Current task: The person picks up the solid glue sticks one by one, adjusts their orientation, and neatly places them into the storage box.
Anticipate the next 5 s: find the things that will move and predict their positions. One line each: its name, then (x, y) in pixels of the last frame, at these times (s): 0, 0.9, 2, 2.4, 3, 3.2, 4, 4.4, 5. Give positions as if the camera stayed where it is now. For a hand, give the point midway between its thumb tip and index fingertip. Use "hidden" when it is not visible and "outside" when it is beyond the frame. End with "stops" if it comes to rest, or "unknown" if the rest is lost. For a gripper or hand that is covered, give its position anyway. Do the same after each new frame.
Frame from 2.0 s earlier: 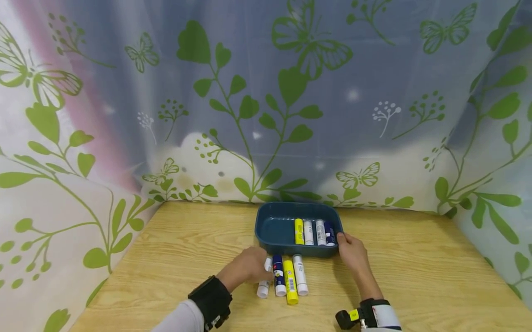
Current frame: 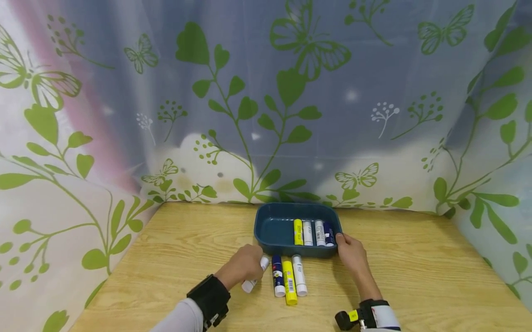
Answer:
white glue stick: (256, 274) (258, 266) (278, 228) (290, 213) (292, 215) (290, 219) (291, 228) (291, 230) (293, 233)
left hand: (259, 266) (261, 260) (279, 225) (290, 214) (292, 211) (291, 216) (291, 224) stops

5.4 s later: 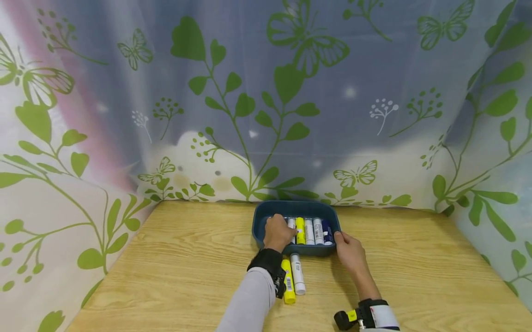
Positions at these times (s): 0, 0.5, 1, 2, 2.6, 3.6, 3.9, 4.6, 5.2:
left hand: (292, 227) (292, 228) (291, 228) (291, 227) (286, 225) (283, 223) (282, 211) (281, 207) (277, 236)

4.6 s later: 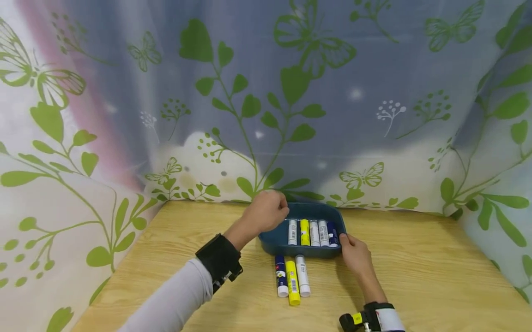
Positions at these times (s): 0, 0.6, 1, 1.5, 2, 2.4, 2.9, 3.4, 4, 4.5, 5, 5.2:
dark blue glue stick: (282, 276) (282, 276) (282, 276) (281, 276) (276, 277) (273, 275) (272, 276) (270, 274) (270, 274) (269, 274) (266, 271) (264, 270)
left hand: (287, 208) (282, 237) (282, 255) (283, 265) (282, 266) (277, 265) (276, 265) (273, 264) (272, 263) (271, 263) (270, 261) (270, 258)

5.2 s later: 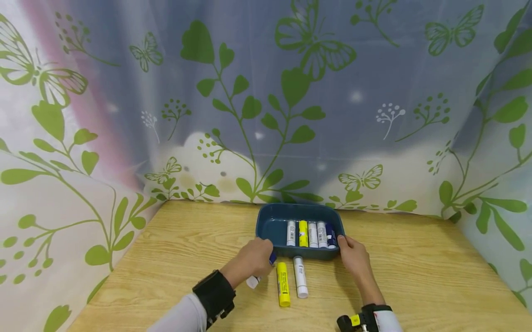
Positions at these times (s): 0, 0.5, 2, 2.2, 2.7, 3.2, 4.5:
dark blue glue stick: (262, 270) (261, 270) (271, 232) (274, 224) (285, 209) (287, 210) (288, 234)
left hand: (268, 259) (266, 259) (275, 225) (278, 215) (287, 207) (287, 206) (287, 227)

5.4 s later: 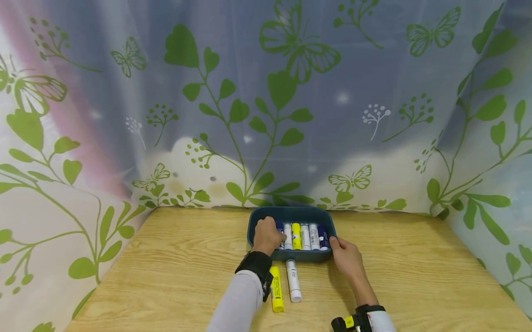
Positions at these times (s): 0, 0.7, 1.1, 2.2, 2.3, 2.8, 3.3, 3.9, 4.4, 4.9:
left hand: (281, 231) (281, 232) (281, 233) (278, 233) (278, 232) (280, 230) (278, 227) (276, 221) (283, 226) (289, 237)

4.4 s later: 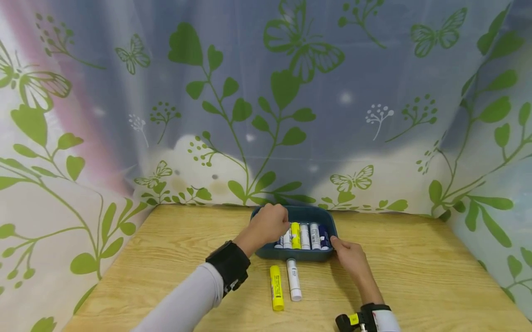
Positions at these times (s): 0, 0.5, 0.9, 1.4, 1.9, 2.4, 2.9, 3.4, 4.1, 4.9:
left hand: (285, 225) (290, 236) (285, 247) (281, 266) (280, 272) (278, 274) (279, 276) (278, 276) (274, 275) (272, 274)

